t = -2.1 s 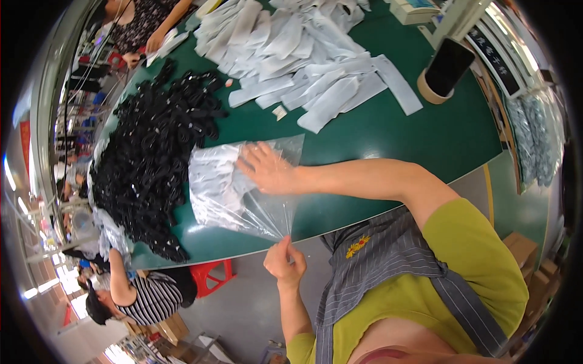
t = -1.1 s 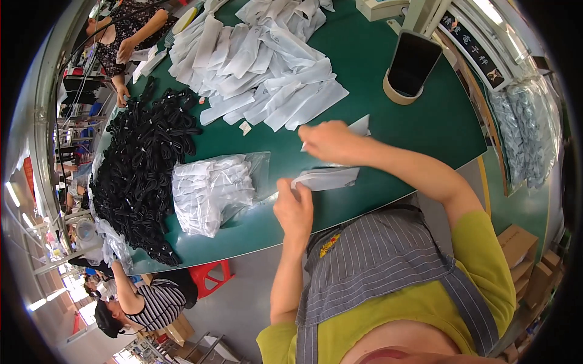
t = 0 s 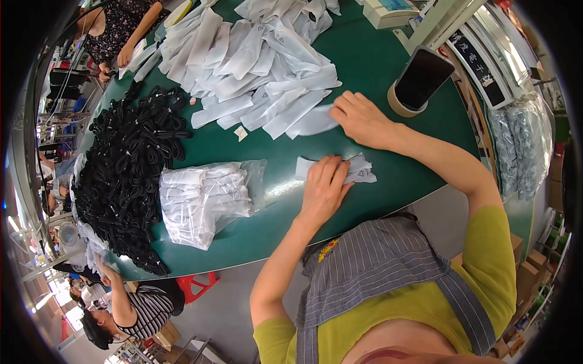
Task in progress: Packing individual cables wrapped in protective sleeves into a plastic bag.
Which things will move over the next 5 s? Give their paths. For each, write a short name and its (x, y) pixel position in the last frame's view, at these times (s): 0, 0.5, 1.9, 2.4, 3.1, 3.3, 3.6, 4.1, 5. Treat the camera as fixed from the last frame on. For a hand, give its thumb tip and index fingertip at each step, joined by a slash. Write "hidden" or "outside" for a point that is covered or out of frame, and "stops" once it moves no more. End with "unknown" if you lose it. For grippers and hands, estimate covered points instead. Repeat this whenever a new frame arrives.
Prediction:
clear plastic bag of sleeved cables: (207, 200) (207, 200) (207, 200) (207, 200) (207, 200) (207, 200) (208, 203) (202, 214) (213, 210)
bundle of white sleeved cables: (335, 169) (333, 177) (328, 192) (329, 190) (319, 189) (311, 180) (301, 188) (245, 208) hidden
cable in white sleeve: (296, 113) (293, 130) hidden hidden hidden hidden hidden hidden hidden
left hand: (350, 185)/(348, 162) (348, 194)/(337, 166) (340, 216)/(324, 177) (340, 214)/(324, 177) (271, 186)/(250, 171) (214, 193)/(193, 189) (225, 219)/(217, 219) (247, 249)/(242, 249) (271, 211)/(262, 197)
right hand: (346, 125)/(337, 114) (330, 126)/(322, 118) (288, 173)/(290, 169) (335, 167)/(325, 150) (352, 201)/(316, 171) (340, 192)/(310, 157) (321, 202)/(302, 159) (266, 227)/(245, 188) (273, 135)/(269, 120)

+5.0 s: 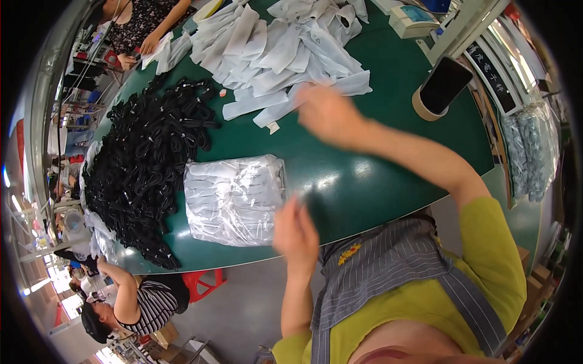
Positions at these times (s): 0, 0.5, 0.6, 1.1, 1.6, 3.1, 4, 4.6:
bundle of white sleeved cables: hidden (361, 128) (356, 165) (351, 215) (345, 207) (348, 200) (352, 190) (352, 185)
cable in white sleeve: hidden (342, 85) (349, 96) (316, 150) (341, 161) hidden hidden hidden
cable in white sleeve: hidden hidden hidden (325, 127) (325, 127) (331, 163) hidden hidden
left hand: (300, 205)/(292, 190) (337, 137)/(337, 133) (331, 174)/(332, 167) (325, 224)/(328, 224) (350, 229)/(360, 211) (362, 210)/(360, 187) (364, 208)/(354, 180) (364, 211)/(345, 171)
right hand: (303, 132)/(301, 116) (357, 101)/(361, 63) (363, 115)/(371, 78) (333, 165)/(329, 134) (302, 178)/(301, 175) (357, 178)/(354, 160) (352, 157)/(341, 151) (360, 177)/(348, 165)

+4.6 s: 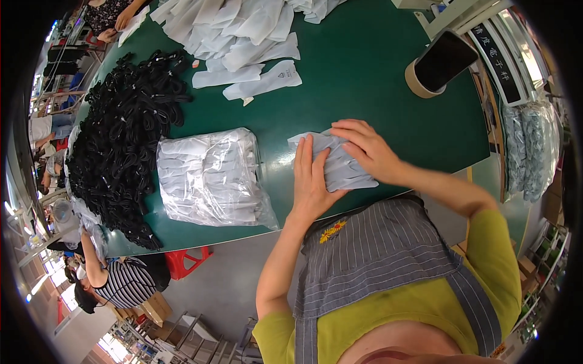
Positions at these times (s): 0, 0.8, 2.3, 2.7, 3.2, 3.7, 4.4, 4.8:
bundle of white sleeved cables: (334, 161) (311, 141) hidden hidden hidden hidden hidden hidden
bundle of white sleeved cables: hidden hidden (342, 134) (345, 150) (328, 171) (337, 157) (361, 160) (356, 151)
cable in white sleeve: hidden hidden (311, 117) (313, 117) (328, 139) hidden hidden hidden
cable in white sleeve: hidden hidden (345, 86) (362, 89) (362, 89) (362, 89) (350, 92) hidden
left hand: (347, 188)/(327, 146) (255, 177)/(239, 161) (303, 137)/(300, 119) (319, 158)/(320, 154) (334, 182)/(341, 164) (343, 168)/(351, 156) (365, 180)/(369, 149) (360, 175)/(359, 143)
right hand: (344, 153)/(331, 139) (340, 165)/(323, 126) (348, 101)/(338, 84) (289, 134)/(283, 124) (342, 139)/(337, 128) (369, 141)/(361, 129) (383, 111)/(377, 100) (380, 76)/(378, 62)

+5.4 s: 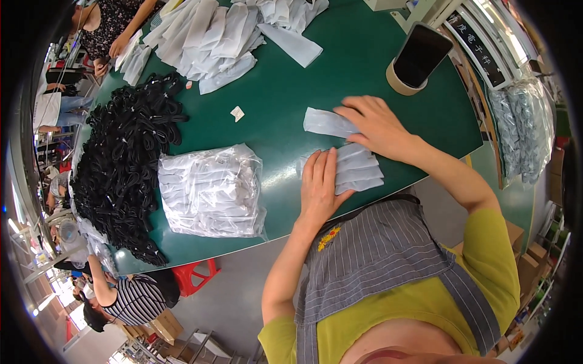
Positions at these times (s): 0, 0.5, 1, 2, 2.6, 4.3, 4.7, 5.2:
clear plastic bag of sleeved cables: (210, 192) (210, 192) (210, 192) (211, 195) (203, 204) (203, 201) (211, 193) (211, 196)
bundle of white sleeved cables: (342, 169) (341, 166) (341, 166) (277, 213) (247, 212) hidden hidden hidden
left hand: (347, 191)/(335, 153) (347, 189)/(341, 153) (348, 187)/(336, 154) (254, 236)/(245, 232) (256, 233)/(254, 231) (238, 169)/(233, 164) (269, 154)/(267, 156) (268, 236)/(271, 231)
right hand: (350, 128)/(340, 114) (353, 146)/(341, 136) (366, 185)/(340, 155) (317, 209)/(274, 197) (278, 217)/(244, 194) (260, 182)/(261, 178) (259, 178)/(245, 165) (264, 199)/(261, 198)

